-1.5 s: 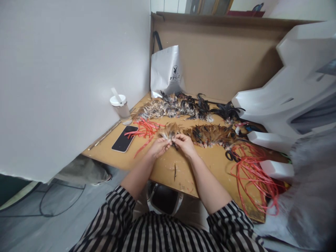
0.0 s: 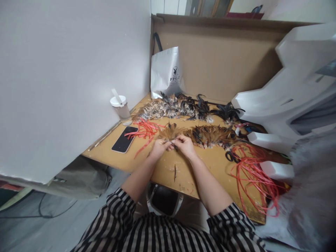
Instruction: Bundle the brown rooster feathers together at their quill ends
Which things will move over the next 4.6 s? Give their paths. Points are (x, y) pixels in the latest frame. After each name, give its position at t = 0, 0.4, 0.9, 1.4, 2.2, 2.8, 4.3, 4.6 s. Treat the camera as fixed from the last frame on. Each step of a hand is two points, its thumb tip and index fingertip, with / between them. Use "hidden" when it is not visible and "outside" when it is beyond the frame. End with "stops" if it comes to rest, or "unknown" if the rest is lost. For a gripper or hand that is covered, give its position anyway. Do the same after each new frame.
bunch of brown rooster feathers: (170, 132) (173, 136) (174, 135) (173, 133) (158, 127) (159, 127) (166, 130) (170, 132)
left hand: (173, 143)/(173, 145) (173, 144)/(173, 148) (175, 145)/(175, 145) (173, 144)/(174, 146) (163, 135)/(163, 136) (164, 135)/(164, 137) (170, 139)/(170, 139) (173, 142)/(172, 142)

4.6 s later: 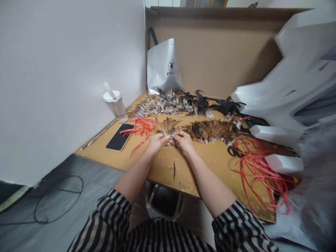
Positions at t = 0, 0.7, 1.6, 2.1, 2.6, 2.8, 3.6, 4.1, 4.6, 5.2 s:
bunch of brown rooster feathers: (167, 127) (163, 125) (160, 124) (166, 127) (167, 127) (168, 127) (160, 125) (157, 124) (165, 128) (166, 127)
left hand: (171, 137)/(170, 137) (168, 134)/(168, 134) (166, 133)/(167, 133) (168, 136)/(170, 135) (172, 137)/(172, 139) (171, 137)/(171, 139) (166, 133)/(166, 135) (163, 131)/(164, 133) (169, 136)/(170, 136) (170, 137)/(170, 136)
right hand: (172, 134)/(174, 136) (178, 130)/(180, 133) (176, 132)/(178, 129) (173, 134)/(173, 134) (173, 133)/(173, 135) (172, 133)/(173, 135) (177, 139)/(177, 141) (178, 143)/(178, 145) (175, 134)/(177, 135) (172, 135)/(174, 135)

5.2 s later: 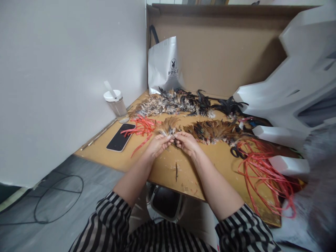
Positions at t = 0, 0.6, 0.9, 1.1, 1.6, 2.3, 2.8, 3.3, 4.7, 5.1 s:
bunch of brown rooster feathers: (168, 127) (168, 127) (167, 127) (167, 128) (169, 128) (168, 129) (161, 126) (167, 129) (165, 128) (162, 127)

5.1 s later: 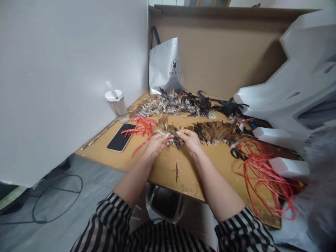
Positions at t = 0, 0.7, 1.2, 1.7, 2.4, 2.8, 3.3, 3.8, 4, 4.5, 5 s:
bunch of brown rooster feathers: (163, 127) (167, 129) (169, 130) (169, 129) (170, 128) (168, 127) (172, 129) (176, 130) (175, 130) (175, 129) (153, 118)
left hand: (169, 135)/(171, 135) (174, 138)/(174, 139) (175, 140)/(175, 140) (174, 140)/(174, 141) (173, 139)/(174, 141) (172, 137)/(172, 139) (175, 140)/(176, 144) (176, 141)/(178, 146) (176, 142)/(177, 148) (175, 139)/(177, 143) (162, 127)/(164, 128)
right hand: (177, 132)/(178, 135) (175, 135)/(175, 136) (175, 135)/(175, 136) (174, 136)/(175, 137) (175, 136)/(174, 135) (174, 134)/(175, 135) (177, 137)/(178, 139) (176, 138)/(180, 143) (177, 137)/(179, 145) (176, 136)/(177, 140) (165, 145)/(163, 146)

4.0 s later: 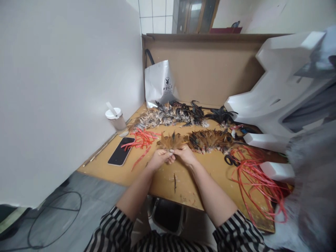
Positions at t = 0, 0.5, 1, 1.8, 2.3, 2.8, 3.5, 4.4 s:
bunch of brown rooster feathers: (171, 143) (170, 142) (150, 133) (137, 125) (167, 134) (168, 137) (163, 136) (172, 138)
short red plastic string: (140, 160) (140, 160) (140, 160) (147, 159) (178, 143) (177, 146) (180, 147) (181, 146)
left hand: (172, 154)/(174, 159) (171, 151)/(173, 154) (159, 141)/(161, 141) (145, 134)/(147, 133) (172, 144)/(174, 143) (172, 147)/(173, 147) (168, 145)/(169, 144) (175, 149)/(175, 149)
right hand: (172, 150)/(175, 157) (171, 148)/(173, 152) (162, 157)/(161, 158) (152, 162)/(152, 162) (179, 147)/(178, 146) (177, 147)/(177, 148) (181, 145)/(181, 145) (180, 147)/(181, 148)

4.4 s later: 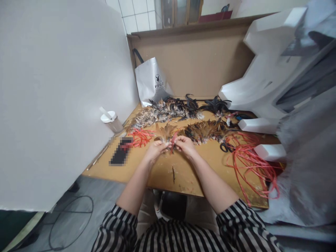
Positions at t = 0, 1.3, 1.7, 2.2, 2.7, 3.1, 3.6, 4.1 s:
bunch of brown rooster feathers: (165, 134) (137, 130) (168, 134) (168, 135) (159, 134) (131, 135) (165, 135) (164, 136)
left hand: (169, 144)/(170, 143) (142, 139)/(141, 138) (172, 145)/(172, 144) (173, 146)/(173, 145) (164, 144)/(163, 144) (136, 145)/(135, 147) (170, 147)/(172, 147) (167, 146)/(169, 146)
right hand: (174, 141)/(175, 142) (176, 142)/(177, 143) (174, 143)/(173, 143) (173, 145)/(173, 145) (177, 140)/(178, 141) (184, 136)/(186, 136) (178, 146)/(179, 146) (177, 146)/(178, 144)

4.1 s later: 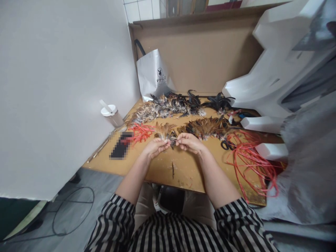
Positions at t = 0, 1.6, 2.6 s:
bunch of brown rooster feathers: (164, 132) (167, 138) (181, 137)
left hand: (168, 141)/(169, 141) (169, 150)/(168, 154) (176, 149)/(173, 154)
right hand: (178, 142)/(178, 140) (170, 147)/(170, 150) unknown

